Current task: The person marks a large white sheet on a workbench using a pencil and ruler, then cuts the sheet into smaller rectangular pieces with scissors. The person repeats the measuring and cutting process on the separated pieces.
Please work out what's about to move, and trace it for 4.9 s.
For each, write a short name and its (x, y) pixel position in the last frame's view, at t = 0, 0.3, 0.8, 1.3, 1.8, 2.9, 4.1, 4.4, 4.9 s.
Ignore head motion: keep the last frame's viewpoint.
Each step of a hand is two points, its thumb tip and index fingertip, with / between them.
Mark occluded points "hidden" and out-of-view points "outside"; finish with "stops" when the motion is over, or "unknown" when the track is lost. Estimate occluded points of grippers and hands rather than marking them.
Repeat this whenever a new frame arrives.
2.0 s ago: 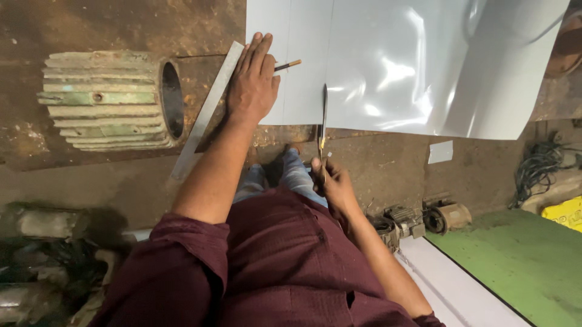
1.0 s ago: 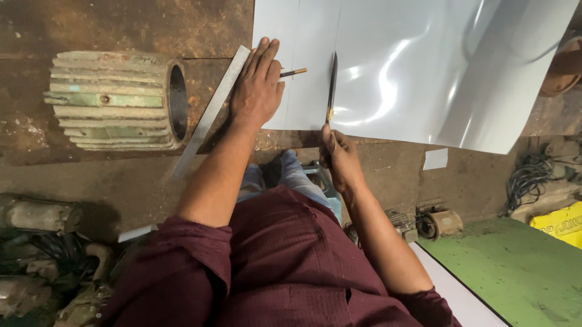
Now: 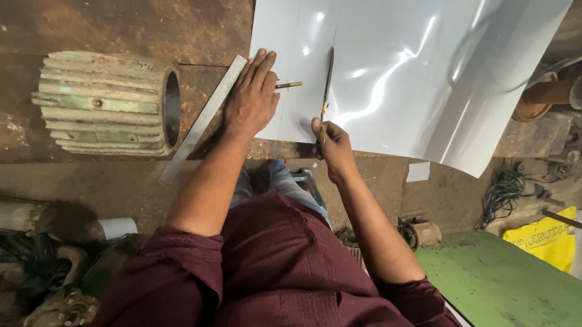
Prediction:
gold-handled scissors: (326, 104) (329, 87) (331, 73) (334, 58) (338, 37) outside outside outside (370, 95)
pencil: (287, 85) (287, 85) (287, 85) (288, 84) (288, 84) (288, 84) (286, 83) (285, 83) (293, 102)
large glossy white sheet: (405, 73) (404, 69) (408, 60) (412, 54) (414, 43) (417, 33) (450, 57) (461, 34) (439, 38)
rectangular white sheet strip: hidden hidden hidden hidden hidden hidden (305, 23) (301, 28) (297, 65)
left hand: (278, 92)/(271, 82) (276, 92)/(272, 80) (277, 92)/(273, 79) (278, 92)/(273, 78) (278, 91)/(273, 77) (277, 91)/(273, 78) (276, 89)/(272, 77) (276, 90)/(273, 78) (286, 112)/(279, 100)
right hand: (316, 119)/(314, 136) (320, 102)/(318, 122) (323, 85)/(321, 107) (328, 68)/(327, 93) (330, 48)/(331, 75) (336, 4)/(331, 32) (342, 8)/(340, 35) outside (364, 114)/(376, 120)

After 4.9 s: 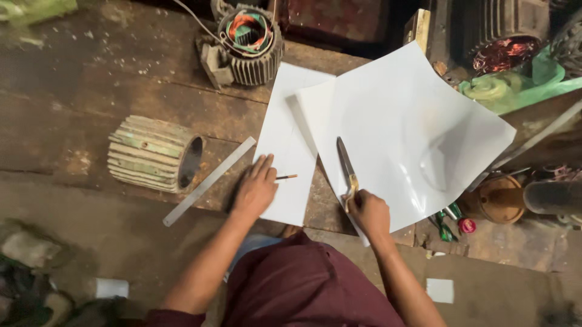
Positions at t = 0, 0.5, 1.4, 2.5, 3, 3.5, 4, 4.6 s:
gold-handled scissors: (351, 180) (380, 155) (358, 157) (358, 157) (358, 157) (358, 157) (358, 157) (380, 159)
pencil: (285, 177) (308, 184) (318, 204) hidden hidden hidden hidden hidden
large glossy white sheet: (400, 141) (411, 140) (391, 134) (391, 134) (391, 134) (391, 134) (391, 134) (390, 123)
rectangular white sheet strip: (291, 150) (313, 166) (295, 151) (298, 179) (298, 179) (299, 180) (300, 180) (285, 184)
left hand: (278, 184)/(273, 174) (301, 187)/(297, 173) (295, 193)/(295, 184) (275, 176)/(271, 172) unknown
right hand: (345, 195)/(357, 202) (379, 176)/(386, 170) (336, 188)/(318, 185) outside unknown

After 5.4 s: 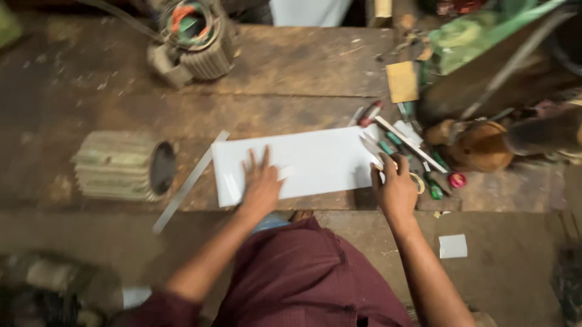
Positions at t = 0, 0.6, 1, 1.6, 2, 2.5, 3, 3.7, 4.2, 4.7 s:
steel ruler: (191, 182) (191, 182) (191, 182) (191, 182) (203, 160) (252, 125) (248, 137) (236, 139) stops
rectangular white sheet strip: (300, 165) (322, 157) stops
small translucent insulation piece: (286, 172) (236, 164) (233, 167) (279, 157) (290, 159) stops
left hand: (286, 180)/(275, 168) (243, 188)/(233, 159) (242, 192)/(236, 156) (262, 149)/(257, 146) (215, 159)/(212, 148) (242, 170)/(252, 160) (248, 180)/(255, 154) (244, 181)/(239, 148) stops
right hand: (370, 172)/(378, 159) (295, 188)/(300, 166) (269, 211)/(251, 191) (259, 209)/(253, 189) (258, 210)/(244, 187) (266, 204)/(261, 189) (255, 203)/(250, 182) (259, 209)/(245, 186) (257, 210)/(244, 186) (263, 209)/(244, 187)

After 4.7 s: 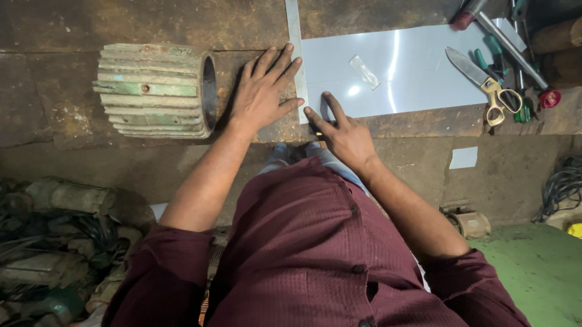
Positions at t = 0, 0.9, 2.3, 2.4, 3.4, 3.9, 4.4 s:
pencil: (317, 134) (318, 134) (318, 133) (318, 134) (374, 127) hidden hidden
right hand: (325, 135)/(305, 109) (323, 138)/(305, 110) (319, 141)/(306, 108) (319, 143)/(307, 109) (365, 129)/(363, 123) (306, 120)/(315, 108) (305, 120)/(316, 107)

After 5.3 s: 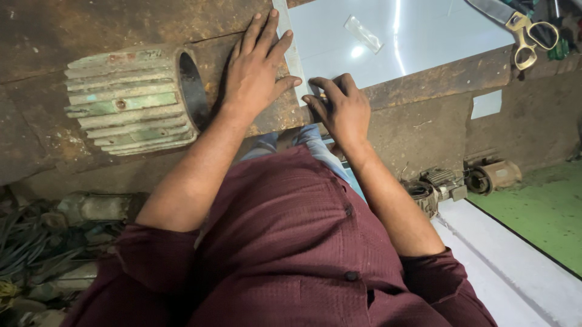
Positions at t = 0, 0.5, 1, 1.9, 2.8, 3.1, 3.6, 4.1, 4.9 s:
pencil: (322, 95) (341, 81) (332, 82) hidden hidden hidden (362, 119) hidden hidden
steel ruler: (287, 32) (288, 32) (288, 32) (288, 34) (288, 35) (289, 35) (285, 12) (280, 7) outside
left hand: (298, 83)/(288, 31) (298, 85)/(290, 31) (298, 84)/(289, 31) (298, 84)/(289, 32) (299, 83)/(289, 30) (299, 83)/(289, 31) (296, 79)/(291, 32) (291, 72)/(307, 33) (290, 69)/(304, 35)
right hand: (305, 98)/(315, 82) (331, 81)/(326, 72) (312, 89)/(323, 71) (306, 95)/(320, 69) (306, 95)/(320, 70) (307, 96)/(321, 70) (344, 112)/(341, 104) (297, 116)/(299, 97) (297, 112)/(293, 78)

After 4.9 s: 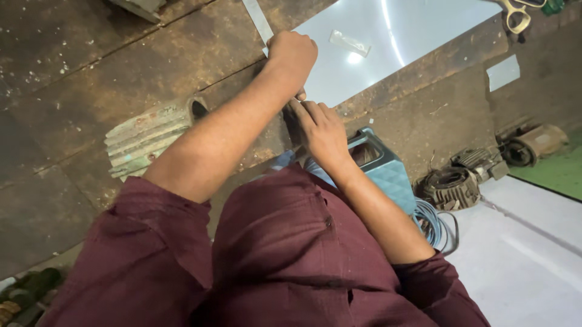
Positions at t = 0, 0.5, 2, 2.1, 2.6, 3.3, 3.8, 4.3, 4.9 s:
steel ruler: (264, 29) (264, 29) (240, 49) (241, 49) (238, 54) stops
small translucent insulation piece: (350, 43) (350, 43) (322, 92) (325, 98) (329, 120) (294, 124) (325, 71) stops
left hand: (291, 90)/(297, 57) (290, 95)/(293, 67) (293, 107)/(290, 87) (315, 116)/(311, 93) (320, 126)/(334, 98) (283, 137)/(289, 114) (288, 118)/(262, 95) stops
right hand: (306, 127)/(294, 97) (310, 142)/(300, 116) (360, 112)/(338, 98) (357, 117)/(337, 106) (364, 120)/(346, 116) (352, 108)/(336, 85) (336, 95)/(326, 82) stops

